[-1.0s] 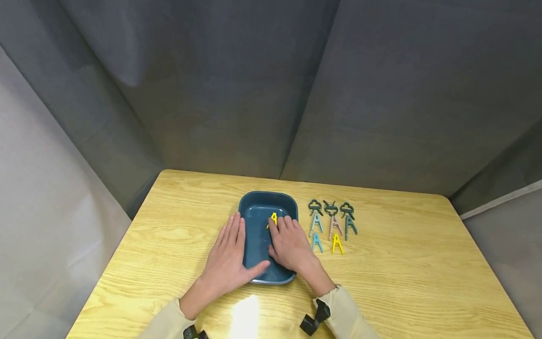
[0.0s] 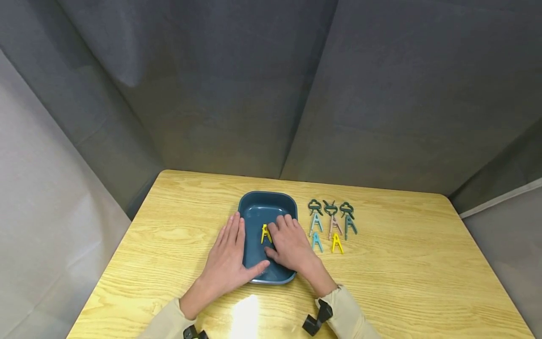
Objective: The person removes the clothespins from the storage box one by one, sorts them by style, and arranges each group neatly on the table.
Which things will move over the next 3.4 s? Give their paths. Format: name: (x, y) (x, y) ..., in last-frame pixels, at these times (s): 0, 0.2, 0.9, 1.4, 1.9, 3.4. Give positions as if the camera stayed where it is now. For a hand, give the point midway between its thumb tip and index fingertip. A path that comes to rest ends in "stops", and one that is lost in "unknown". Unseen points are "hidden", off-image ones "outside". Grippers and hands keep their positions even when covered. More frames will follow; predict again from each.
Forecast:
yellow clothespin: (265, 234) (265, 234) (266, 243) (266, 243) (267, 243) (278, 242)

